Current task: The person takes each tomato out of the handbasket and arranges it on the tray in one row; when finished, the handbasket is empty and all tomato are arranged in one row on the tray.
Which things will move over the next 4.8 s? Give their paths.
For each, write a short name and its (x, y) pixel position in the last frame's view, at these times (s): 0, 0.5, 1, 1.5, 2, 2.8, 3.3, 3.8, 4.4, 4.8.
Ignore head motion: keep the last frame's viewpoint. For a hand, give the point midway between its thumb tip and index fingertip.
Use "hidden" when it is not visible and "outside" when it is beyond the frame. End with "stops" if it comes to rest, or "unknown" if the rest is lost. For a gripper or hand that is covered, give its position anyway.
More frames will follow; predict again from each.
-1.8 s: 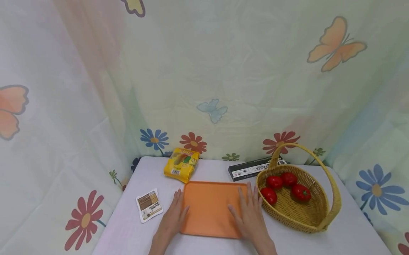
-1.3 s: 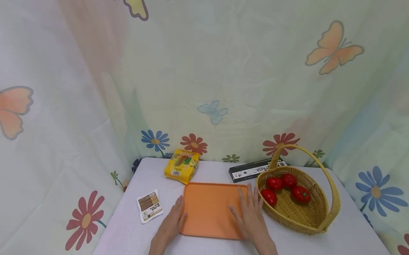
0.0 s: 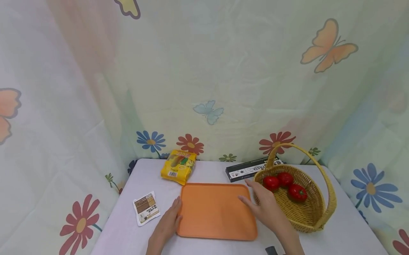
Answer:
right hand: (250, 188) (267, 177) (275, 167) (277, 168) (277, 172) (279, 177) (279, 178) (280, 180) (281, 183) (281, 184)

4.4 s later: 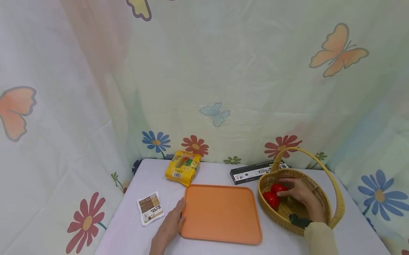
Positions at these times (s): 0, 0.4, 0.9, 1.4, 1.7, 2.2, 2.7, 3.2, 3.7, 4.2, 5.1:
red tomato: (279, 189) (279, 190) (278, 189) (279, 188) (280, 187) (281, 183) (281, 183) (263, 186) (228, 199) (211, 203) (199, 207)
right hand: (286, 187) (287, 188) (287, 187) (288, 187) (289, 184) (288, 181) (285, 181) (268, 185) (232, 197) (216, 202) (203, 207)

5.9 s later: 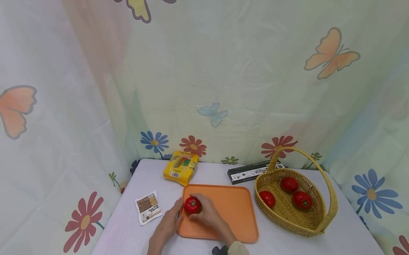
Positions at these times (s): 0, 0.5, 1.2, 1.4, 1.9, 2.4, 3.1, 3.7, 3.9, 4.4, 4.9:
right hand: (198, 205) (197, 204) (197, 204) (198, 203) (207, 196) (244, 182) (279, 171) (291, 172) (293, 174) (297, 179) (294, 180)

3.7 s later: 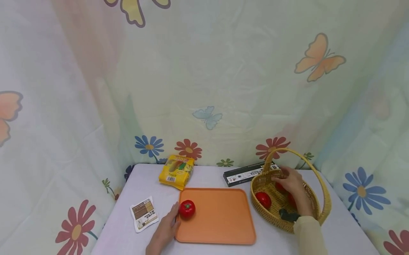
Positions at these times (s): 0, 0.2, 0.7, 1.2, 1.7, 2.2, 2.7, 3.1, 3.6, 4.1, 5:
red tomato: (280, 187) (280, 187) (282, 182) (279, 182) (276, 182) (276, 183) (272, 183) (271, 181) (270, 179) (263, 184) (245, 187)
right hand: (286, 172) (287, 174) (291, 179) (289, 180) (287, 182) (287, 182) (284, 181) (281, 180) (279, 178) (271, 183) (254, 185)

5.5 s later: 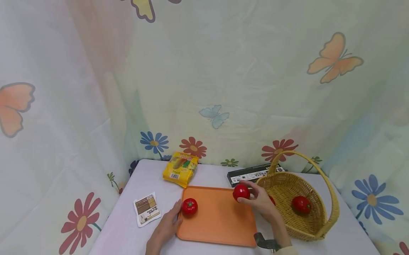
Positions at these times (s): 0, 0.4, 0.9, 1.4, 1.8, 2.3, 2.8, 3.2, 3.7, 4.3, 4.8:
red tomato: (242, 193) (234, 196) (226, 201) (220, 205) (214, 207) (209, 208) stops
right hand: (247, 189) (241, 193) (234, 199) (225, 203) (219, 208) (212, 209) (211, 208) (211, 208) (211, 207) (217, 203) (239, 198)

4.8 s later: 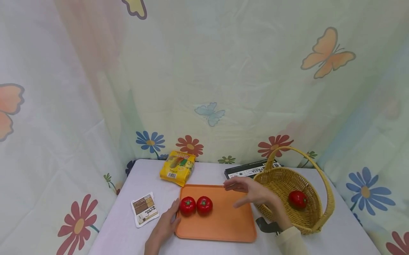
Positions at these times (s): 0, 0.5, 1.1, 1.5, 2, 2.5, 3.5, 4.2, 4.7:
red tomato: (265, 198) (265, 198) (265, 198) (265, 198) (266, 194) (264, 187) (265, 192) (267, 186) (265, 185)
right hand: (236, 195) (256, 186) (267, 181) (268, 186) (273, 182) (271, 181) (273, 189) (274, 183) (271, 183)

